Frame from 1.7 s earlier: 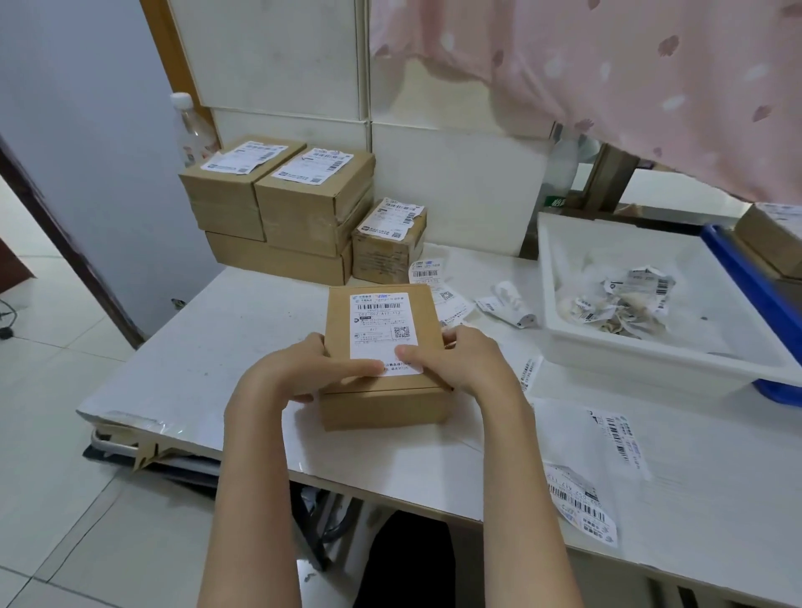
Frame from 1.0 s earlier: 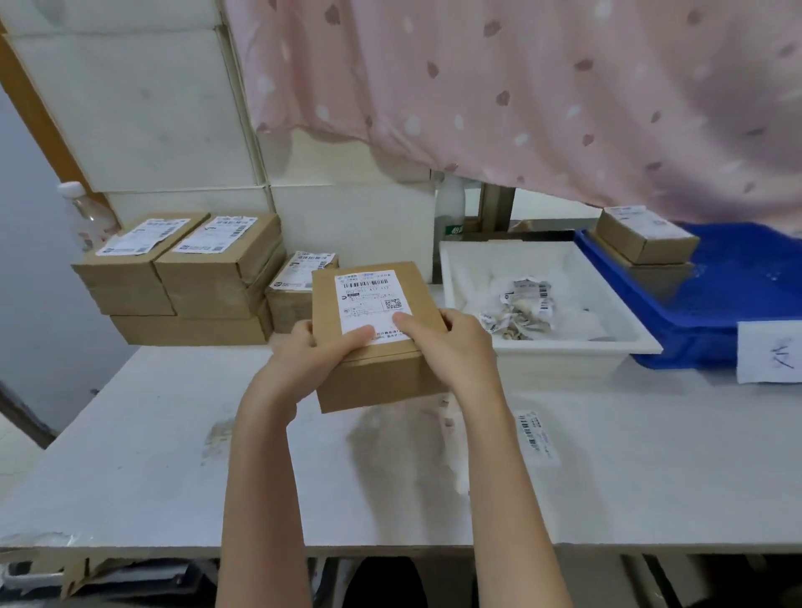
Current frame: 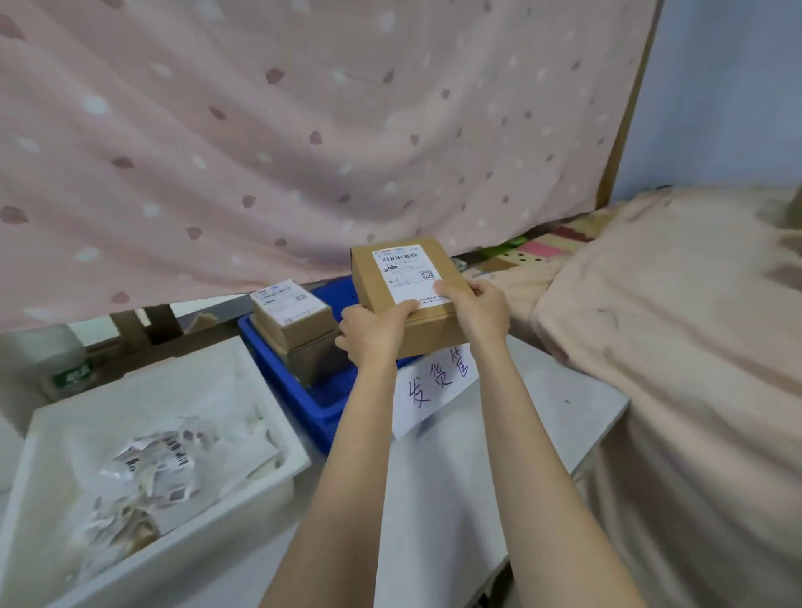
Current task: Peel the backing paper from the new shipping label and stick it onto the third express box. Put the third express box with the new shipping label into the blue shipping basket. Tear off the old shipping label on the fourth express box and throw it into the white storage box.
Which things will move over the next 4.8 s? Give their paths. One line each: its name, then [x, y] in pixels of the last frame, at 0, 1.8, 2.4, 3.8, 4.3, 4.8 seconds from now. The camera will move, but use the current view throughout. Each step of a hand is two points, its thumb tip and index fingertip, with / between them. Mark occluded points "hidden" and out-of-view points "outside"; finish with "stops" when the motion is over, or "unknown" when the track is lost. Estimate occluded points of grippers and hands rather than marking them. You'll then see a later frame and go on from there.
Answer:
brown cardboard box with white label: [409, 292] [366, 319] [383, 318] stops
left hand: [413, 293]/[371, 308] [382, 316]/[373, 329] [2, 383]/outside outside outside outside
right hand: [437, 278]/[451, 283] [373, 299]/[419, 299] [49, 348]/[133, 316] outside outside outside

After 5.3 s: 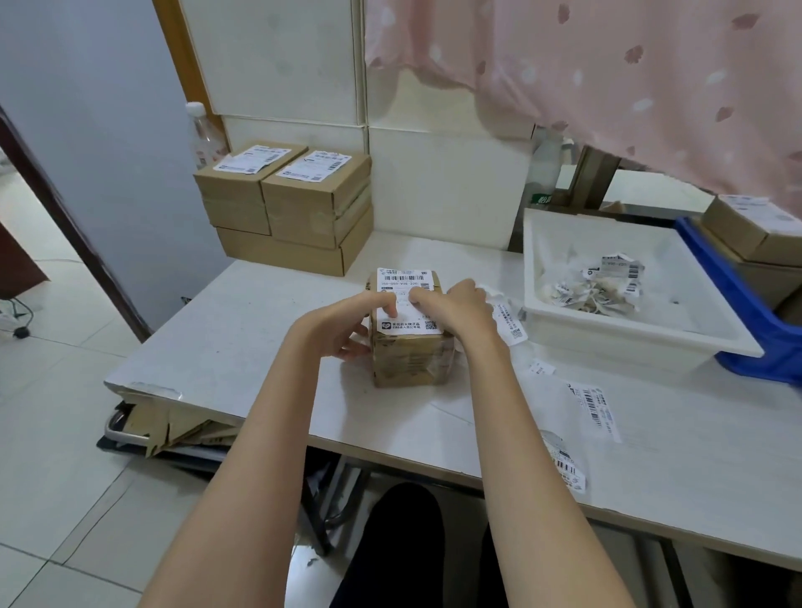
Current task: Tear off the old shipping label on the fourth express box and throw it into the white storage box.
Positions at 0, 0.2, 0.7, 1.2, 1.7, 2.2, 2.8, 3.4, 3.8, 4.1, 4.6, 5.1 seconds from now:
left hand: [398, 317]/[393, 323] [390, 280]/[357, 279] [382, 277]/[398, 285] [377, 281]/[391, 288] [382, 279]/[390, 292] [383, 279]/[385, 295] [385, 281]/[382, 297] [389, 272]/[386, 293] [389, 271]/[387, 293] [388, 272]/[383, 296] [388, 271]/[392, 292] [388, 271]/[392, 288]
right hand: [413, 295]/[448, 293] [421, 283]/[426, 257] [403, 268]/[385, 262] [395, 269]/[388, 269] [401, 272]/[390, 274] [398, 254]/[407, 270] [406, 261]/[414, 258] [418, 272]/[405, 279] [436, 273]/[428, 251] [429, 277]/[423, 275] [440, 278]/[442, 268] [441, 277]/[431, 276]

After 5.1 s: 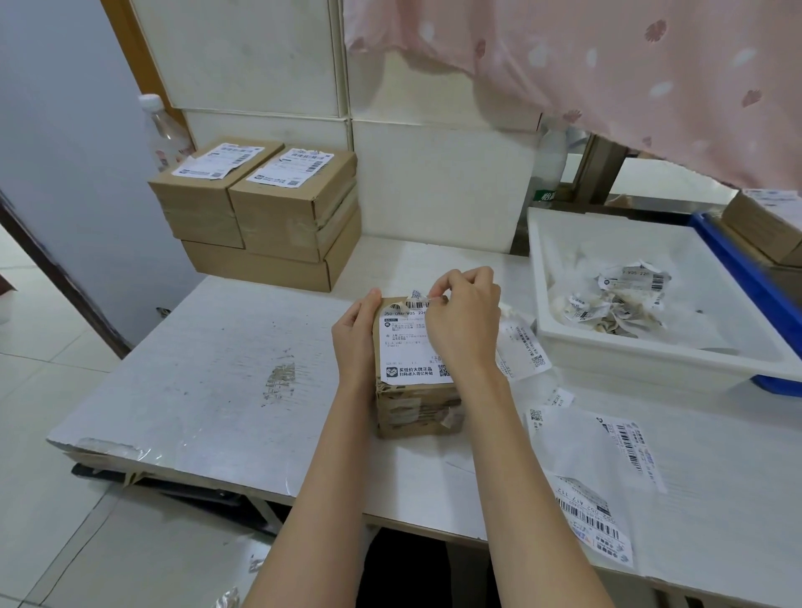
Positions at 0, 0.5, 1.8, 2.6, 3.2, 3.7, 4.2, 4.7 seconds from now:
right hand: [443, 296]/[431, 295] [430, 303]/[418, 266] [402, 291]/[399, 272] [405, 299]/[413, 330] [404, 316]/[408, 338] [405, 322]/[410, 339] [409, 336]/[413, 353] [411, 342]/[416, 356]

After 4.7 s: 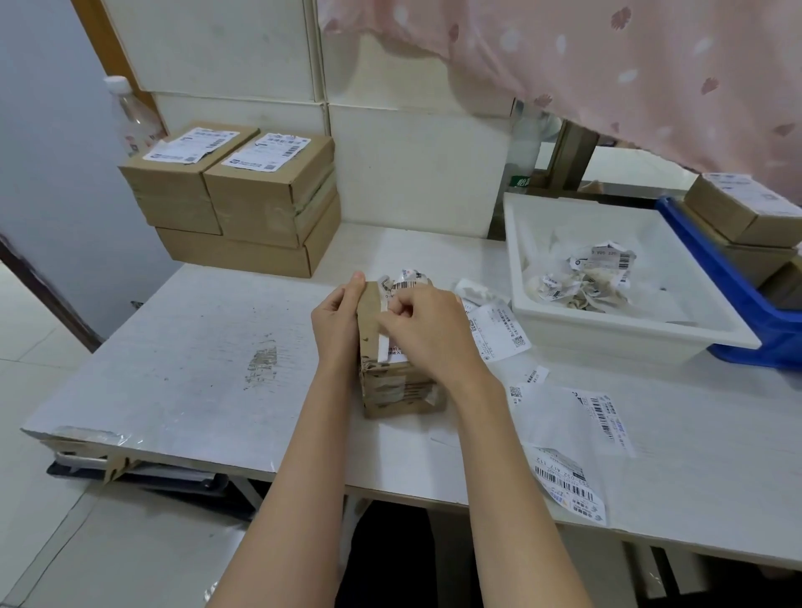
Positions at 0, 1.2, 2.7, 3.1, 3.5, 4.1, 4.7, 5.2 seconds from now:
old white shipping label: [397, 323] [407, 329] [395, 318] [398, 313] [401, 316] [397, 302] [403, 304] [406, 299]
right hand: [390, 321]/[395, 334] [396, 310]/[415, 321] [418, 293]/[420, 290] [412, 300]/[425, 268] [418, 290]/[422, 298] [382, 298]/[400, 316] [380, 282]/[412, 322] [401, 314]/[414, 334]

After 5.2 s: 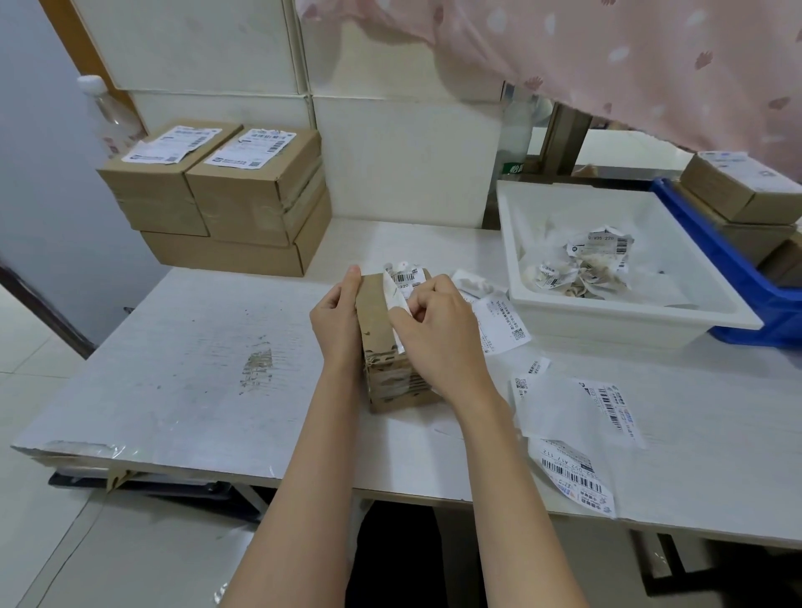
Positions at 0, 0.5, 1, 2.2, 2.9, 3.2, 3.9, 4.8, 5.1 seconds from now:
left hand: [360, 267]/[355, 309] [359, 268]/[360, 301] [362, 268]/[363, 301] [359, 269]/[369, 289] [358, 269]/[374, 289] [359, 270]/[373, 290] [358, 270]/[373, 294] [358, 271]/[365, 305] [361, 274]/[373, 307]
right hand: [396, 310]/[410, 330] [381, 317]/[411, 333] [399, 316]/[413, 328] [426, 307]/[424, 326] [415, 301]/[421, 304] [415, 328]/[412, 298] [416, 303]/[425, 298] [434, 310]/[440, 312] [433, 313]/[434, 323]

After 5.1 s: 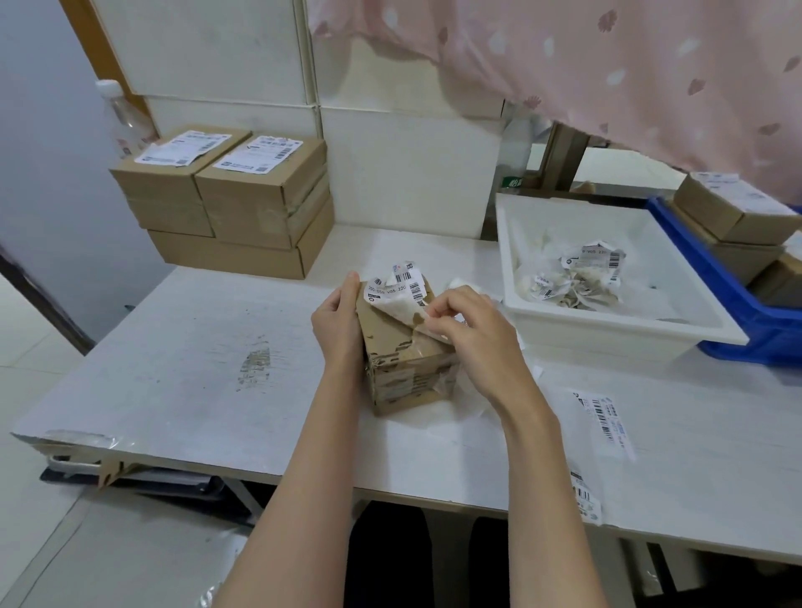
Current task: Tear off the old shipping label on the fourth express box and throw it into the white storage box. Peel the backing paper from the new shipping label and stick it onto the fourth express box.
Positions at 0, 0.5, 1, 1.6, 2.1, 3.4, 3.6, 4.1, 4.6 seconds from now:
old white shipping label: [401, 297] [401, 292] [412, 288] [460, 246] [465, 250] [583, 283] [597, 268] stops
new white shipping label with backing paper: [506, 330] [506, 330] [506, 330] [506, 330] [506, 330] [506, 330] [506, 330] [482, 321] [496, 327]
left hand: [360, 278]/[371, 310] [354, 276]/[367, 310] [359, 276]/[364, 314] [359, 274]/[369, 307] [368, 210]/[367, 210] [503, 276]/[499, 265] [504, 263]/[495, 269] [420, 293]/[440, 288] [428, 307]/[442, 295]
right hand: [427, 317]/[428, 326] [432, 317]/[434, 319] [438, 291]/[439, 312] [479, 268]/[460, 289] [490, 266]/[480, 273] [601, 299]/[607, 307] [622, 278]/[634, 256] [466, 316]/[444, 298] [443, 347]/[435, 330]

